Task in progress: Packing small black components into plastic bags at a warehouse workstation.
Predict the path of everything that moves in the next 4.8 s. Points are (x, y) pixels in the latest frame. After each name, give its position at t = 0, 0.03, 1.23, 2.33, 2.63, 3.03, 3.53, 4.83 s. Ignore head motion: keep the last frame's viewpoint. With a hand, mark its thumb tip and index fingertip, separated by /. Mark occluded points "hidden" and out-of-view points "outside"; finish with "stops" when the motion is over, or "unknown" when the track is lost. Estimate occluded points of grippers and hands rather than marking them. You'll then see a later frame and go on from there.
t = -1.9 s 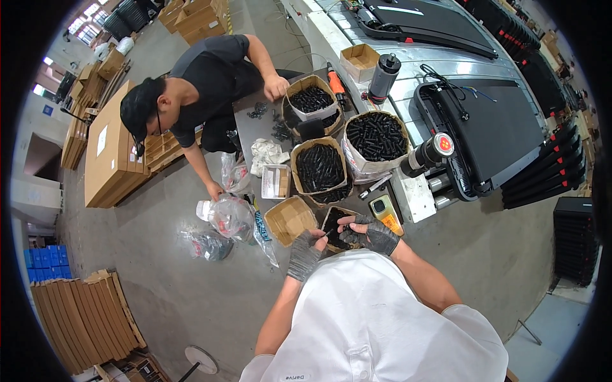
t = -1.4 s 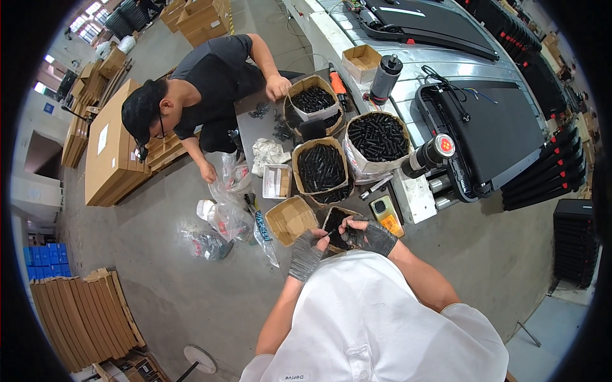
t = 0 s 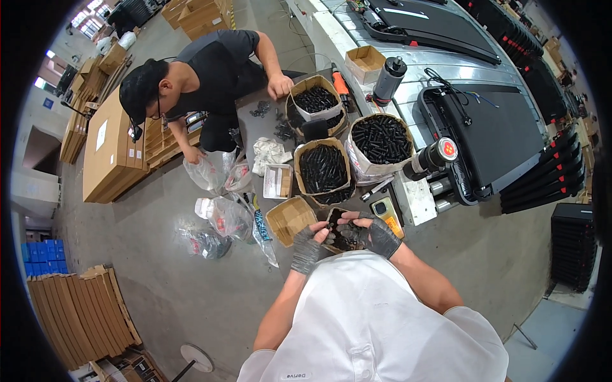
left hand: (326, 231)/(326, 225) (326, 231)/(326, 224) (328, 231)/(329, 224) (337, 232)/(337, 226) (337, 232)/(335, 224) (336, 228)/(335, 220) (323, 226)/(321, 223) (338, 231)/(340, 225)
right hand: (357, 219)/(345, 216) (358, 220)/(345, 216) (355, 225)/(344, 219) (346, 225)/(342, 220) (343, 226)/(338, 223) (338, 233)/(334, 225) (334, 228)/(329, 226) (359, 227)/(342, 221)

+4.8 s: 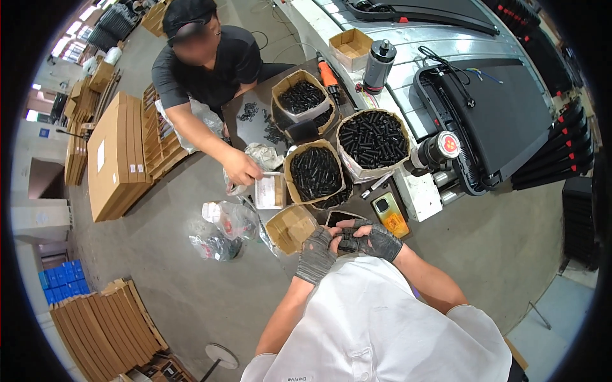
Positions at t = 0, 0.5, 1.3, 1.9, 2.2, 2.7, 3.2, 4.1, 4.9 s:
handful of small black bolts: (346, 239) (373, 233) (381, 244) (376, 247) (360, 244) (336, 235) (340, 234) (341, 234) (339, 228)
left hand: (337, 238)/(339, 232) (287, 248)/(275, 245) (296, 186)/(292, 178) (277, 202)/(277, 199) (270, 224)/(269, 217) (318, 247)/(317, 241) (324, 246)/(323, 240) (335, 238)/(334, 234) (326, 232)/(329, 229)
right hand: (358, 232)/(340, 226) (370, 229)/(363, 229) (380, 241)/(374, 240) (375, 242)/(369, 242) (363, 242)/(357, 236) (348, 227)/(342, 226) (353, 223)/(342, 224) (345, 225)/(334, 221) (343, 223)/(339, 218)

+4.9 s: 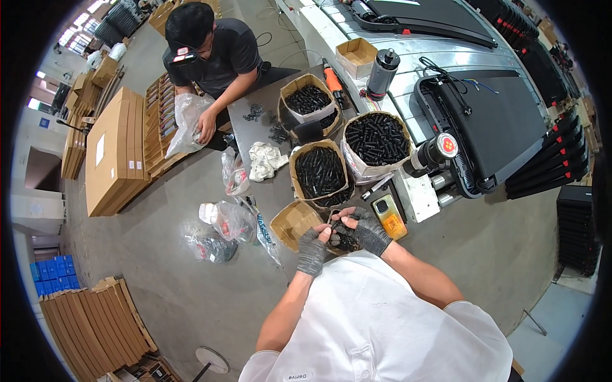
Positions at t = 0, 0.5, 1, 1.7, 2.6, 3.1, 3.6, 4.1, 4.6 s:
handful of small black bolts: (340, 225) (342, 224) (339, 223) (343, 222) (336, 230) (340, 224) (347, 223) (364, 229) hidden
left hand: (328, 229)/(330, 226) (334, 226)/(332, 225) (331, 225)/(331, 223) (337, 227)/(335, 225) (329, 229)/(328, 225) (293, 181)/(294, 175) (300, 183)/(298, 175) (316, 249)/(313, 245) (304, 271)/(304, 267)
right hand: (345, 219)/(341, 215) (347, 216)/(340, 209) (346, 217)/(339, 213) (349, 217)/(343, 206) (334, 235)/(329, 229) (342, 221)/(334, 218) (349, 221)/(342, 217) (361, 227)/(357, 225) (360, 231)/(348, 224)

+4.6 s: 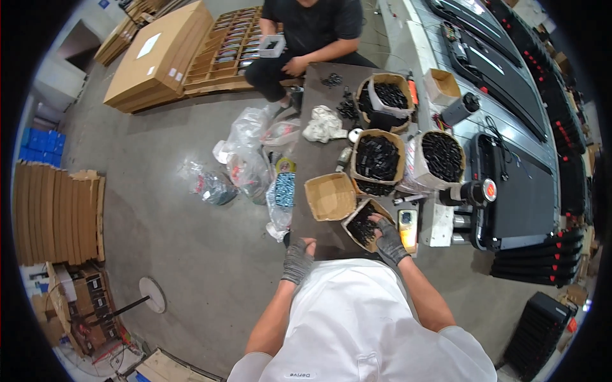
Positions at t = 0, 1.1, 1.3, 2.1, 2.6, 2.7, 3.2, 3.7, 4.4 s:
clear plastic parts bag with red and green print: (250, 173) (250, 173) (250, 173) (250, 173) (250, 173) (250, 173) (250, 173) (255, 175) (201, 186)
left hand: (313, 244)/(314, 240) (253, 244)/(254, 241) (247, 246)/(248, 244) (232, 280)/(233, 280) (213, 286)/(214, 288) (206, 282)/(208, 283) (186, 299)/(189, 302) (193, 323)/(196, 326) (175, 243)/(185, 249)
right hand: (379, 231)/(372, 219) (343, 258)/(345, 251) (320, 262)/(323, 256) (289, 251)/(290, 247) (282, 256)/(284, 254) (272, 256)/(274, 255) (230, 232)/(233, 224) (256, 198)/(260, 197) (181, 215)/(185, 211)

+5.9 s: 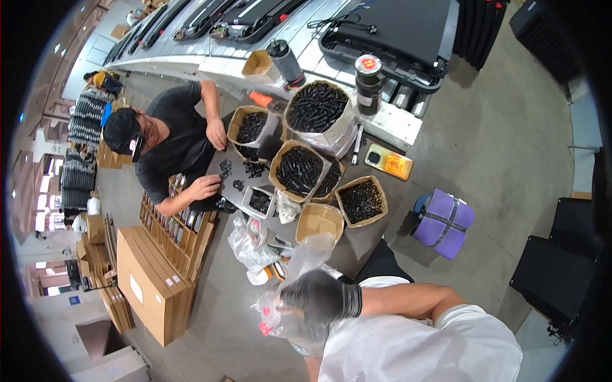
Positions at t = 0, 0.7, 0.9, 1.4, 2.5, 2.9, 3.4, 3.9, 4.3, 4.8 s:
clear plastic parts bag with red and green print: (298, 291) (288, 282) (289, 275) (293, 270) (288, 273) (289, 276) (294, 271) (286, 291) (283, 299) (278, 300)
left hand: (300, 315)/(295, 304) (279, 331)/(282, 320) (273, 326)/(281, 310) unknown
right hand: (295, 311)/(275, 302) (299, 197)/(305, 202) (313, 185)/(315, 191) (334, 175)/(338, 185) (323, 186)/(323, 195) (325, 183)/(322, 190) (323, 186)/(321, 191) (298, 265)/(297, 258) (289, 276)/(288, 271) (263, 267)/(265, 263)

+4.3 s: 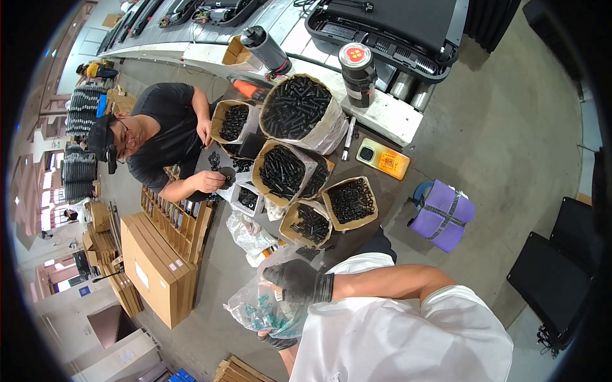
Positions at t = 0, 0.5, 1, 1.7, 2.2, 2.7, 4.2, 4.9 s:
clear plastic parts bag with red and green print: (273, 296) (268, 295) (254, 294) (260, 286) (260, 273) (266, 260) (261, 251) (265, 259)
left hand: (266, 321)/(267, 305) (259, 324)/(258, 310) (243, 322)/(240, 309) (241, 324)/(236, 312) (236, 331)/(229, 320) (244, 303)/(238, 278) (235, 285)/(234, 268) (242, 300)/(239, 280)
right hand: (269, 288)/(269, 283) (243, 283)/(245, 278) (251, 262)/(251, 253) (276, 244)/(267, 226) (305, 200)/(304, 196) (325, 205)/(324, 203) (299, 235)/(298, 247) (292, 258)/(299, 264)

